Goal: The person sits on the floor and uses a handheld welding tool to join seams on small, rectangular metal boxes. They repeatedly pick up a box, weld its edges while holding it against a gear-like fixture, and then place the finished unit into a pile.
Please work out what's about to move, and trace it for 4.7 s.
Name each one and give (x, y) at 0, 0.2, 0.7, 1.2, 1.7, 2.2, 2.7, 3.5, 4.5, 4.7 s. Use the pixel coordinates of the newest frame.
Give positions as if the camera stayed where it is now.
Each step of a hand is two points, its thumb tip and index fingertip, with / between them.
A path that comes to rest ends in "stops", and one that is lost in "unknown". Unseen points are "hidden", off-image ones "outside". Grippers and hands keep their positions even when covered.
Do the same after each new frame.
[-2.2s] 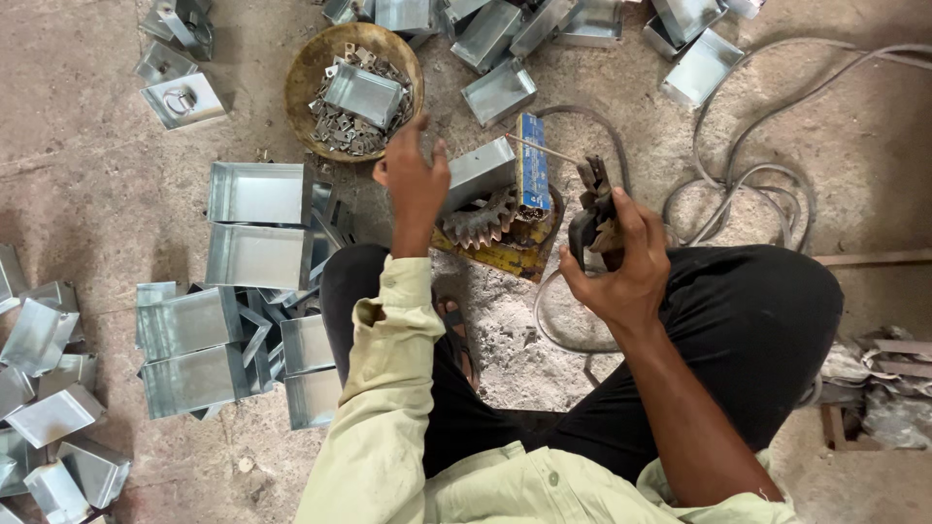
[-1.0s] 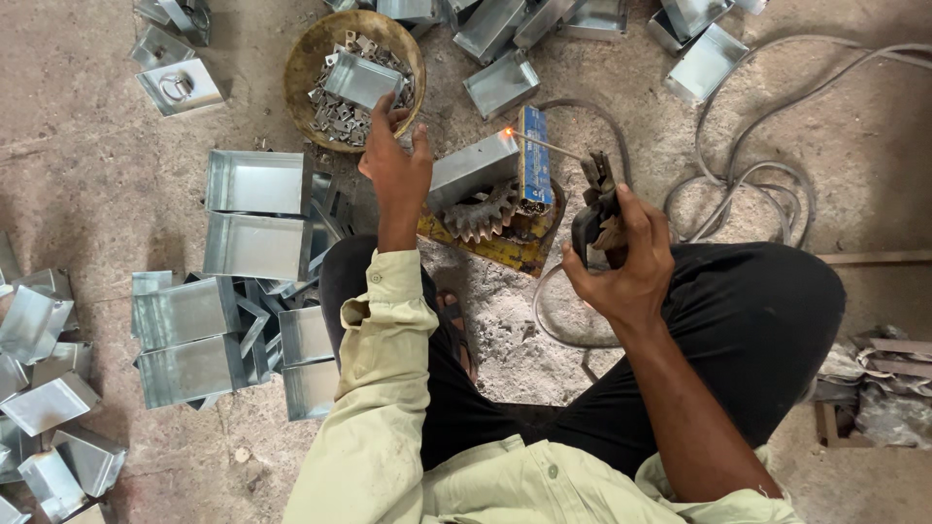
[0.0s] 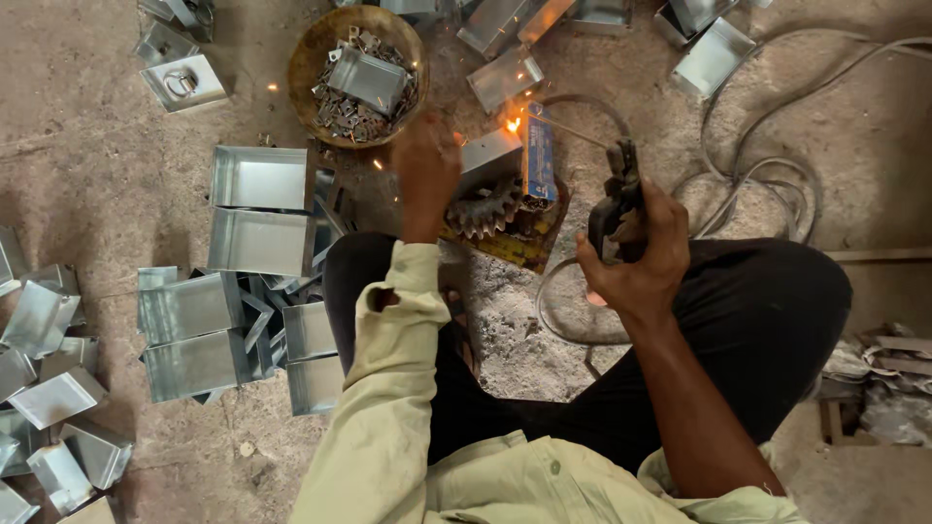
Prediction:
black welding electrode holder: (619, 207) (620, 210) (617, 211) (611, 217) (607, 214) (612, 213) (646, 208) (654, 193) (659, 201) (652, 205)
rectangular galvanized metal box: (484, 162) (483, 159) (458, 145) (459, 142) (455, 146) (458, 144) (456, 139) outside hidden hidden
rectangular galvanized metal box: (316, 384) (316, 384) (316, 384) (316, 384) (316, 384) (316, 384) (316, 384) (316, 384) (266, 307) (381, 173)
left hand: (456, 133)/(435, 110) (483, 181)/(468, 135) (453, 150)/(445, 144) (456, 145)/(460, 151) (457, 147)/(459, 152) (457, 146)/(459, 149) (459, 143)/(464, 148) (211, 271)/(182, 261) (259, 326)/(249, 311) (406, 197)/(368, 147)
right hand: (585, 234)/(645, 182) (585, 237)/(645, 183) (585, 240)/(642, 185) (580, 244)/(634, 188) (580, 245)/(629, 188) (583, 243)/(632, 183) (603, 235)/(672, 183) (633, 228)/(662, 208) (609, 227)/(693, 174) (601, 230)/(684, 175)

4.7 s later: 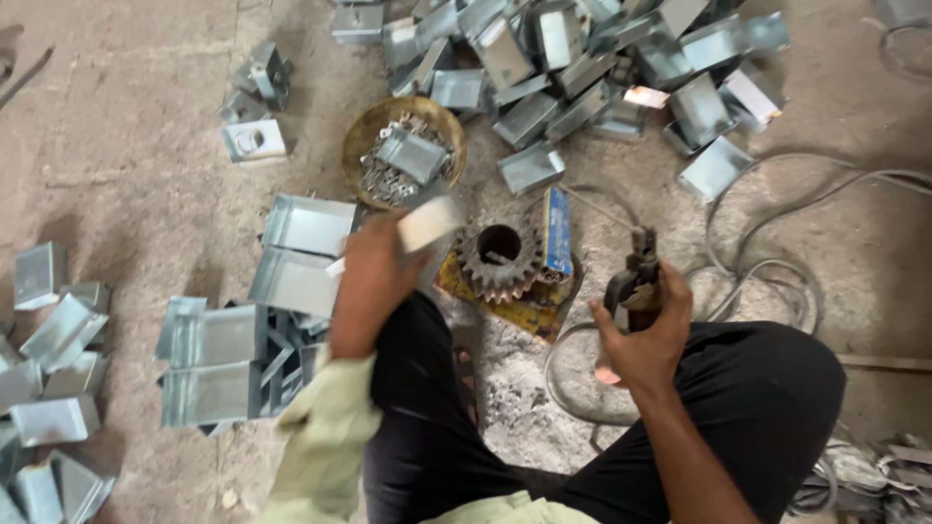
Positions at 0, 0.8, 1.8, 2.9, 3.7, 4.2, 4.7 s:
black welding electrode holder: (638, 285) (613, 282) (617, 280) (645, 279) (663, 292) (644, 291) (671, 292)
rectangular galvanized metal box: (415, 233) (498, 235) (503, 241) (503, 241) (503, 241) (503, 241) (527, 241)
left hand: (430, 257)/(405, 212) (497, 246)/(489, 200) (468, 195)/(458, 171) (474, 185)/(466, 172) (637, 335)/(627, 303) (621, 332)/(616, 296) (537, 251)/(516, 210)
right hand: (594, 303)/(664, 263) (583, 306)/(632, 261) (586, 302)/(637, 257) (601, 296)/(673, 260) (724, 374)/(787, 343) (646, 342)/(680, 298) (679, 265)/(665, 274)

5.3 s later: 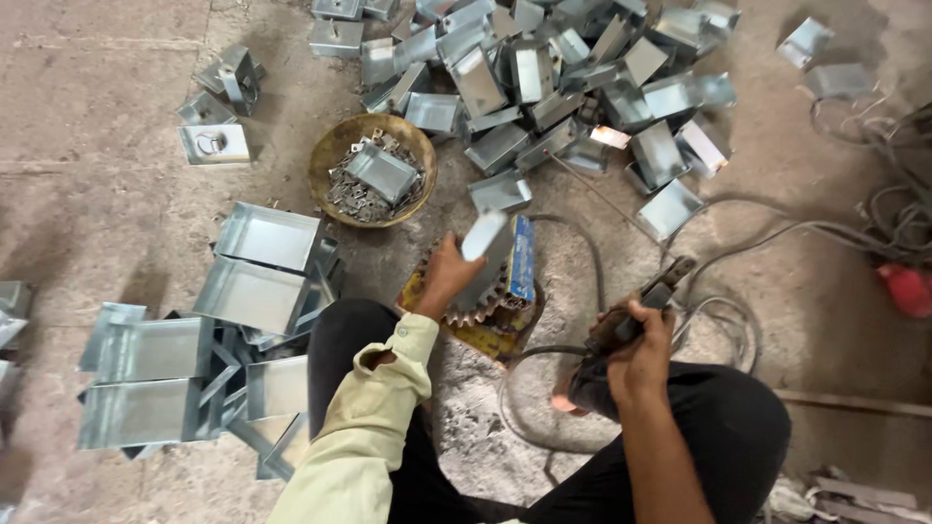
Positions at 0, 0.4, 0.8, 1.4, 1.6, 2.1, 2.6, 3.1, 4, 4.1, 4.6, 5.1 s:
black welding electrode holder: (633, 317) (633, 320) (613, 349) (587, 337) (582, 333) (574, 324) (582, 326) (575, 320) (584, 321) (585, 320) (602, 324) (604, 323)
rectangular galvanized metal box: (478, 245) (459, 250) (451, 244) (451, 241) (452, 242) (445, 240) (455, 243) (451, 239) (456, 236) (453, 240) (455, 244) (460, 250)
left hand: (483, 256)/(460, 239) (453, 241)/(450, 239) (452, 241)/(451, 242) (453, 243)/(457, 248) (454, 245)/(458, 248) (454, 247)/(457, 248) (454, 246)/(461, 251) (455, 244)/(462, 250) (457, 247)/(455, 254) (458, 244)/(458, 249) (453, 241)/(453, 242) (465, 279)/(468, 278)
right hand: (636, 308)/(641, 300) (618, 305)/(647, 295) (572, 368)/(634, 325) (556, 362)/(612, 307) (554, 358)/(605, 302) (554, 355)/(599, 305) (554, 353)/(603, 299) (553, 357)/(570, 342) (558, 348)/(606, 300) (560, 347)/(608, 298) (569, 344)/(625, 298) (571, 342)/(626, 298)

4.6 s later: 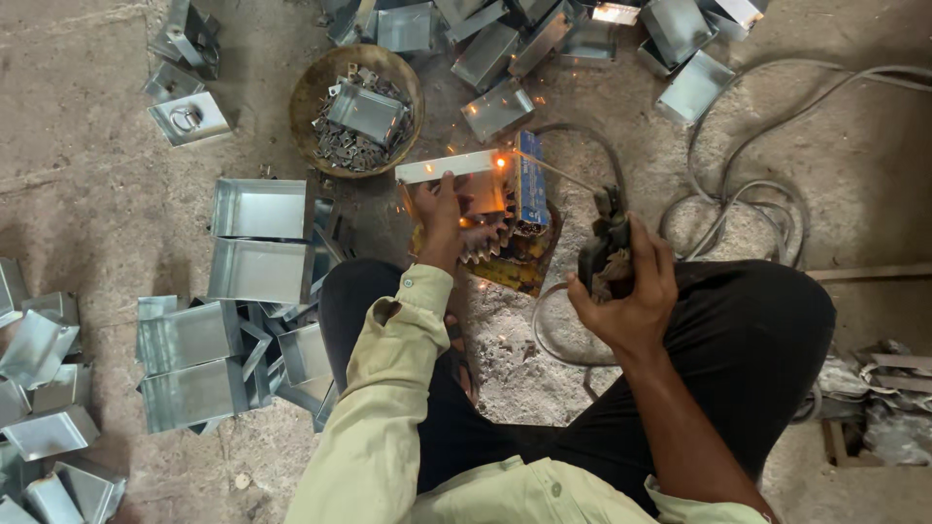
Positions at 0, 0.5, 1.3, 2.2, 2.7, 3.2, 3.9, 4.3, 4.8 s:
black welding electrode holder: (607, 247) (609, 246) (586, 244) (583, 236) (588, 233) (583, 235) (609, 233) (609, 238) (596, 242)
rectangular galvanized metal box: (450, 178) (456, 184) (471, 197) (471, 197) (471, 197) (471, 197) (471, 197) (471, 196) (434, 175)
left hand: (449, 174)/(450, 174) (469, 213)/(473, 211) (440, 169)/(444, 149) (432, 159)/(431, 147) (426, 155)/(422, 143) (426, 157)/(423, 143) (420, 150)/(414, 135) (473, 209)/(462, 183) (431, 177)/(427, 173)
right hand: (574, 273)/(631, 214) (576, 272)/(632, 214) (556, 273)/(608, 222) (555, 269)/(602, 219) (557, 266)/(614, 214) (555, 266)/(603, 215) (568, 261)/(633, 220) (571, 263)/(635, 218) (563, 270)/(617, 222)

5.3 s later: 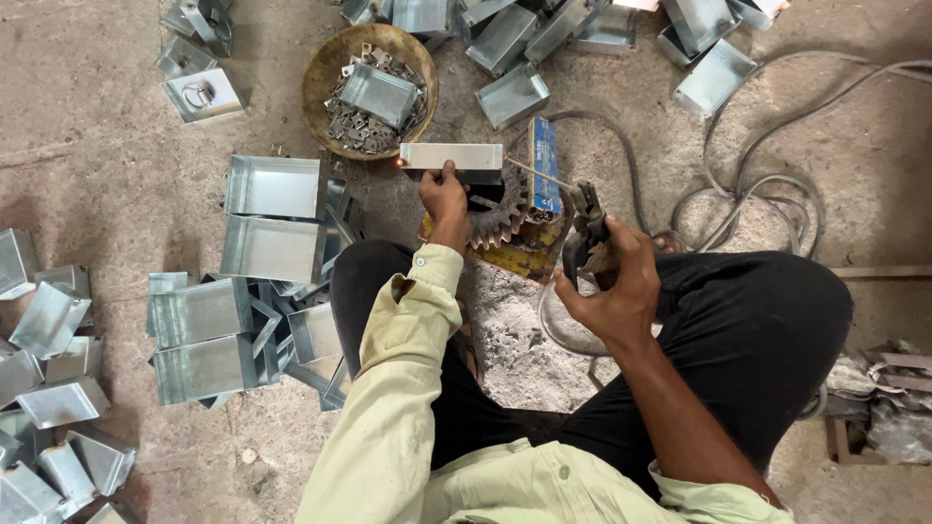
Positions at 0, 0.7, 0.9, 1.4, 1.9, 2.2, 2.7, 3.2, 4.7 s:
black welding electrode holder: (587, 237) (581, 238) (584, 235) (580, 236) (583, 237) (598, 229) (618, 231) (636, 220) (628, 241)
rectangular galvanized metal box: (451, 162) (450, 159) (447, 157) (450, 160) (452, 161) (446, 159) (453, 159) outside hidden
rectangular galvanized metal box: (315, 332) (315, 332) (315, 332) (315, 332) (315, 332) (315, 332) (315, 332) (315, 332) (470, 181)
left hand: (448, 161)/(451, 168) (447, 161)/(452, 168) (446, 161)/(452, 173) (446, 161)/(451, 169) (450, 162)/(455, 171) (445, 163)/(447, 165) (448, 151)/(444, 151) (93, 313)/(48, 305) (485, 197)/(483, 157)
right hand: (561, 269)/(610, 217) (557, 269)/(603, 219) (557, 266)/(607, 217) (555, 269)/(600, 218) (559, 268)/(602, 216) (563, 260)/(618, 210) (580, 260)/(639, 215) (606, 248)/(653, 219) (589, 264)/(659, 216)

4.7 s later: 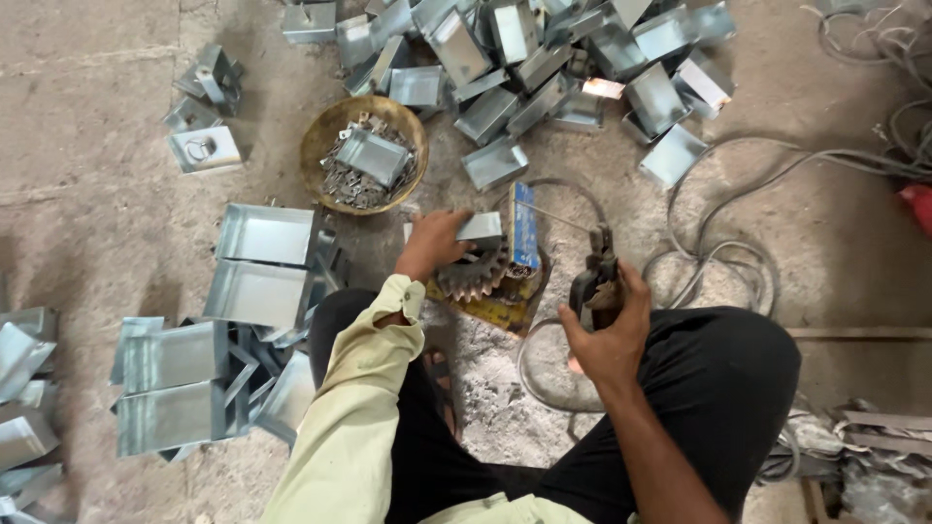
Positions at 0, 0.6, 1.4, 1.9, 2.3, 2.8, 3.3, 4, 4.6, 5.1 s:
rectangular galvanized metal box: (459, 231) (471, 232) (472, 233) (472, 233) (472, 233) (472, 233) (464, 185) (462, 213) stops
left hand: (472, 247)/(471, 211) (459, 226)/(452, 193) (431, 202)/(431, 181) (436, 201)/(434, 182) (437, 202)/(435, 184) (454, 209)/(442, 177) (456, 200)/(451, 202) (457, 211)/(457, 218) (458, 214)/(457, 219) (457, 210)/(455, 209)
right hand: (563, 305)/(622, 262) (554, 304)/(601, 258) (559, 300)/(610, 255) (560, 303)/(607, 258) (562, 302)/(608, 257) (563, 298)/(619, 256) (569, 296)/(628, 255) (563, 311)/(606, 264) (563, 306)/(605, 260) (568, 302)/(617, 257)

